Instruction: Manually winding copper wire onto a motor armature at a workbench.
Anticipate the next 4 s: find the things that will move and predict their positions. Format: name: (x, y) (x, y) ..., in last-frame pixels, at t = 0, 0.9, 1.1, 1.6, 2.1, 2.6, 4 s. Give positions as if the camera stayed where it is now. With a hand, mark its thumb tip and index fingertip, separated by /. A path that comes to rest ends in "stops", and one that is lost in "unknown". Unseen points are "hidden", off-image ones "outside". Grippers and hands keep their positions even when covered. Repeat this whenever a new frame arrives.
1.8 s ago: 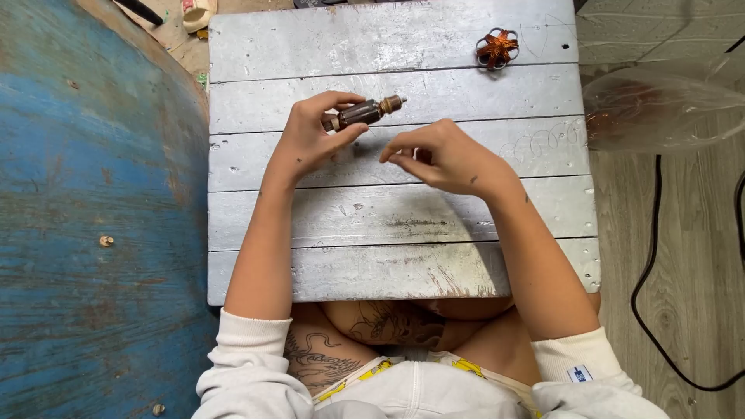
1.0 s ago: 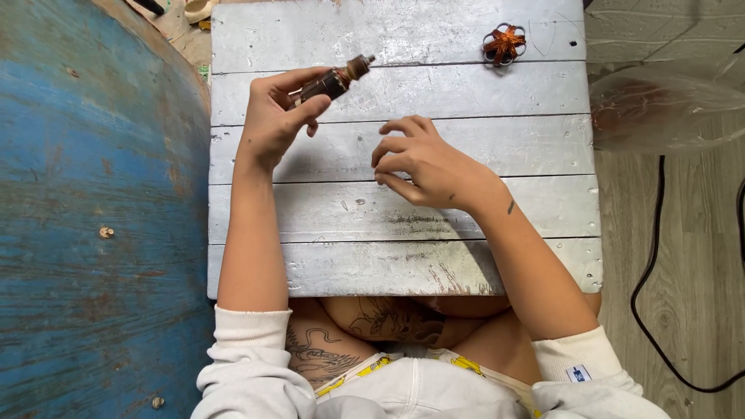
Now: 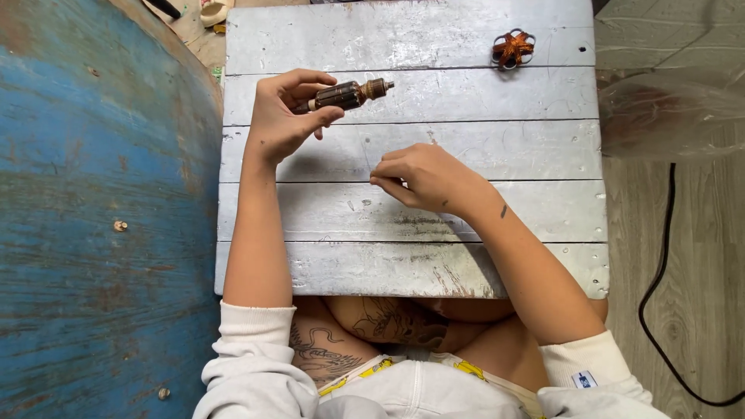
motor armature: (340, 95) (359, 113) (356, 106) (382, 169) (349, 118) (375, 167) (350, 126)
thin copper wire strand: (368, 163) (378, 155) (378, 154) (393, 145) (370, 151) (386, 148) (364, 158)
left hand: (343, 117)/(336, 83) (360, 128)/(357, 95) (356, 121)/(352, 96) (373, 178)/(386, 157) (351, 130)/(354, 99) (368, 181)/(380, 154) (345, 139)/(344, 118)
right hand: (380, 174)/(387, 185) (386, 169)/(390, 174) (389, 166)/(387, 166) (400, 136)/(398, 141) (374, 162)/(388, 171) (395, 139)/(391, 151) (371, 172)/(376, 175)

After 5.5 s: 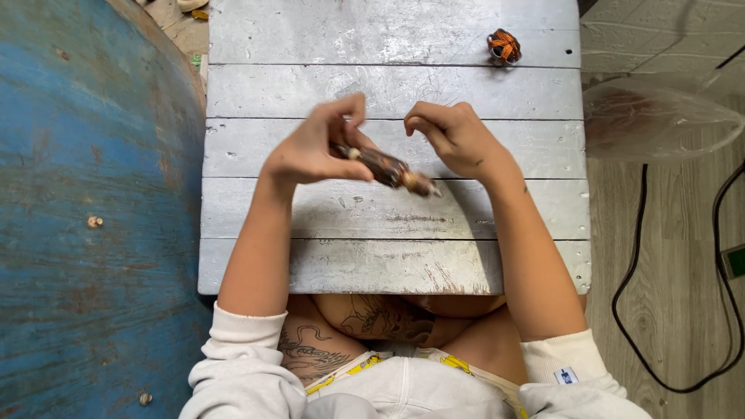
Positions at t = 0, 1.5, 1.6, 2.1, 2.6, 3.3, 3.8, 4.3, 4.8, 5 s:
motor armature: (382, 166) (373, 146) (363, 126) (368, 94) (357, 75) (413, 150) (375, 81) (393, 108) (399, 149) (372, 99)
thin copper wire strand: (405, 123) (392, 134) (392, 133) (390, 127) (382, 132) (422, 117) (422, 109) (421, 131) (401, 136) (394, 138)
left hand: (377, 176)/(352, 130) (368, 164)/(382, 125) (363, 142)/(367, 106) (368, 112)/(365, 77) (363, 91)/(352, 58) (408, 165)/(418, 138) (380, 105)/(369, 60) (391, 123)/(400, 98) (397, 167)/(404, 128) (371, 116)/(368, 82)
right hand: (411, 118)/(408, 133) (394, 131)/(392, 143) (397, 129)/(391, 144) (395, 138)/(395, 138) (394, 139)/(388, 142) (437, 99)/(423, 112) (425, 107)/(445, 140) (439, 141)/(431, 141) (421, 136)/(419, 161) (401, 140)/(405, 164)

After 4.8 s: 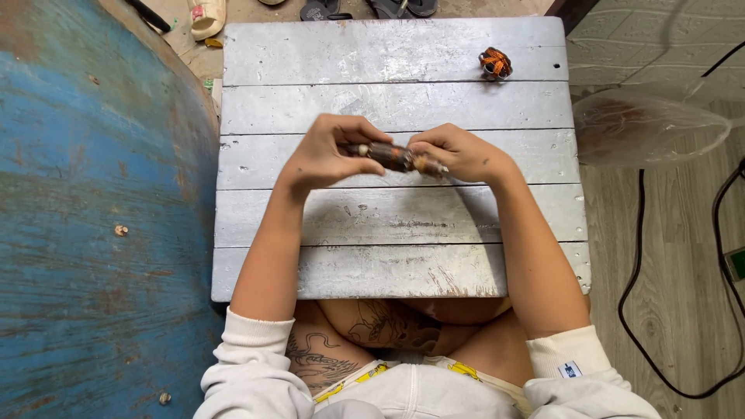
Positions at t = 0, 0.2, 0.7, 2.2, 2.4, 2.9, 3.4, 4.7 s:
motor armature: (390, 157) (363, 113) (351, 93) (390, 160) (393, 151) (393, 149) (396, 150) (361, 114)
thin copper wire strand: (392, 146) (386, 148) (379, 137) (407, 127) (411, 125) (418, 123) (432, 113) (407, 117)
left hand: (389, 174)/(394, 138) (363, 128)/(360, 98) (361, 105)/(343, 83) (377, 163)/(398, 151) (381, 150)/(402, 148) (385, 166)/(405, 143) (387, 168)/(409, 145) (361, 112)/(375, 93)
right hand: (411, 146)/(411, 168) (393, 149)/(397, 172) (387, 166)/(381, 141) (415, 130)/(411, 121) (419, 130)/(413, 117) (424, 127)/(418, 122) (441, 112)/(434, 112) (415, 118)/(406, 116)

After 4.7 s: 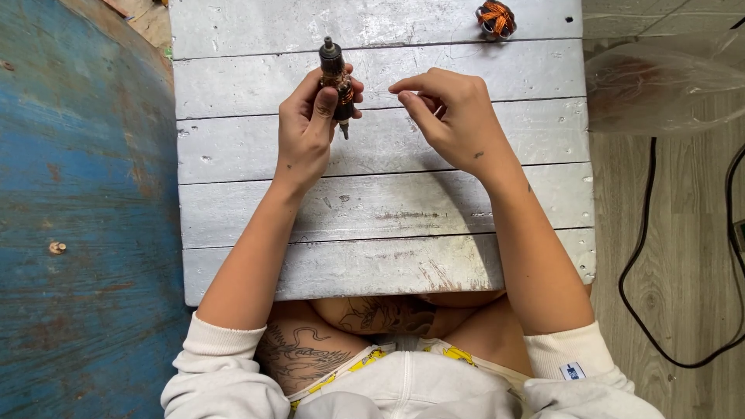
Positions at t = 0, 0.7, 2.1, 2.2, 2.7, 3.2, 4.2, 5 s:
thin copper wire strand: (393, 94) (406, 130) (413, 131) (413, 131) (407, 130) (408, 131) (385, 140) (381, 125)
left hand: (337, 91)/(354, 65) (341, 97)/(364, 72) (329, 91)/(353, 69) (329, 92)/(353, 69) (314, 88)/(346, 69) (317, 88)/(349, 72) (332, 95)/(362, 80) (319, 91)/(353, 78)
right hand: (403, 95)/(392, 93) (400, 99)/(391, 85) (412, 108)/(403, 78) (410, 104)/(401, 79) (443, 86)/(411, 66) (406, 119)/(391, 92) (372, 152)/(359, 83) (392, 106)/(389, 101)

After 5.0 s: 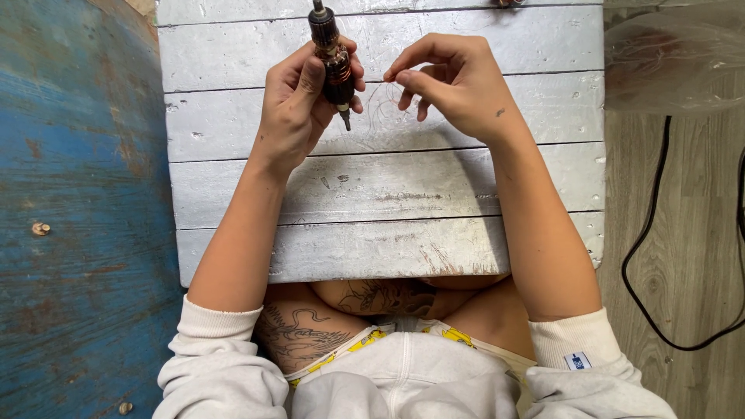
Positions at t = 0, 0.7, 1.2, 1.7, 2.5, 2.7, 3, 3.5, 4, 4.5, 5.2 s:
motor armature: (334, 70) (327, 68) (342, 85) (237, 29) (116, 15) (104, 10) (143, 11) (296, 34) (301, 47) (289, 43) (345, 73)
thin copper wire strand: (385, 102) (374, 99) (395, 105) (405, 96) hidden hidden hidden (411, 130) (356, 84) (371, 86) (371, 93)
left hand: (318, 62)/(355, 48) (307, 60)/(346, 43) (333, 77)/(365, 62) (186, 24)/(234, 7) (55, 25)/outside (48, 23)/outside (95, 13)/outside (272, 13)/outside (273, 17)/(319, 17) (260, 14)/(307, 12) (338, 47)/(368, 61)
right hand: (397, 81)/(394, 75) (394, 97)/(386, 88) (426, 85)/(394, 68) (450, 69)/(431, 18) (604, 29)/outside (623, 46)/(613, 6) (628, 31)/(610, 11) (423, 15)/outside (366, 69)/(357, 90) (385, 76)/(373, 86) (370, 106)/(359, 51)

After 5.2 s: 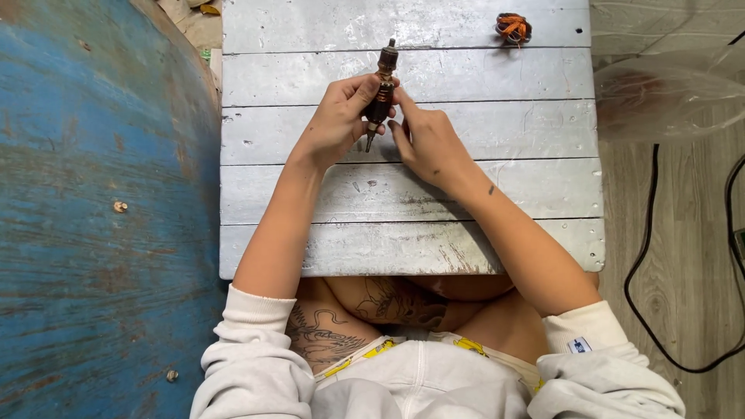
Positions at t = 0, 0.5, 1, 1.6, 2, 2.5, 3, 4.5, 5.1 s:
motor armature: (380, 99) (380, 103) (371, 94) (399, 132) (405, 153) (404, 151) (411, 147) (388, 80) (394, 110)
thin copper wire strand: (398, 116) (397, 120) (393, 133) (403, 136) (416, 130) (407, 133) (413, 122) (382, 156) (407, 123)
left hand: (376, 78)/(398, 90) (391, 87)/(395, 108) (390, 93)/(390, 90) (417, 135)/(414, 128) (398, 146)/(420, 158) (393, 159)/(416, 140) (400, 166)/(416, 133) (383, 90)/(372, 36) (375, 102)/(407, 86)
right hand: (396, 128)/(390, 82) (402, 124)/(411, 135) (399, 141)/(406, 141) (423, 129)/(410, 139) (427, 121)/(420, 126) (417, 127)/(408, 134) (426, 117)/(412, 118) (386, 149)/(382, 166) (413, 120)/(416, 141)

